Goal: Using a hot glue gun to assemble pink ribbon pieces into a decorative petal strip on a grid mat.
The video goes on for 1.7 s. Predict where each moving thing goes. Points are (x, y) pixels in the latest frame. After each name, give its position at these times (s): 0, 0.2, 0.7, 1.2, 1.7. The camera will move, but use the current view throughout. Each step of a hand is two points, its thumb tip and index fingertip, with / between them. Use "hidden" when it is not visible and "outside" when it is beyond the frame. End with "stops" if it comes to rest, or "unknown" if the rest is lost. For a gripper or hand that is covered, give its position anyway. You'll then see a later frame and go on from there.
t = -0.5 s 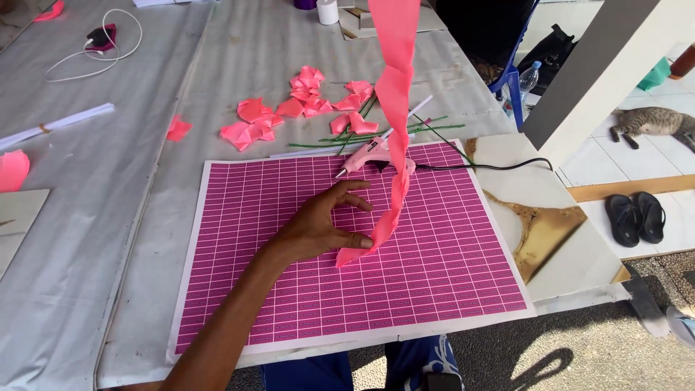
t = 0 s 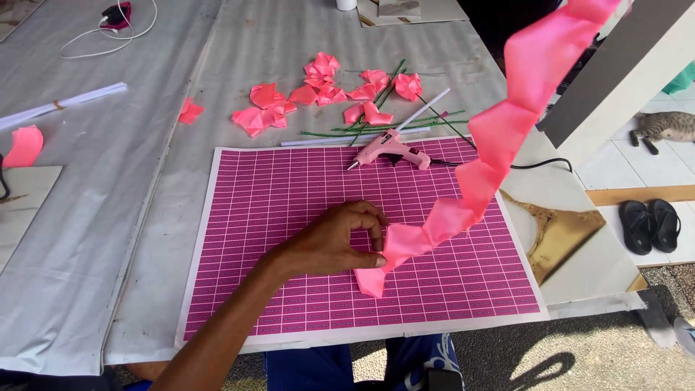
pink ribbon petal strip: (483, 174) (471, 161) (431, 189) (388, 187) (372, 212)
left hand: (379, 264)/(372, 252) (336, 229)/(336, 213) (229, 234)/(225, 208) (246, 285)/(235, 258) (194, 282)/(197, 267)

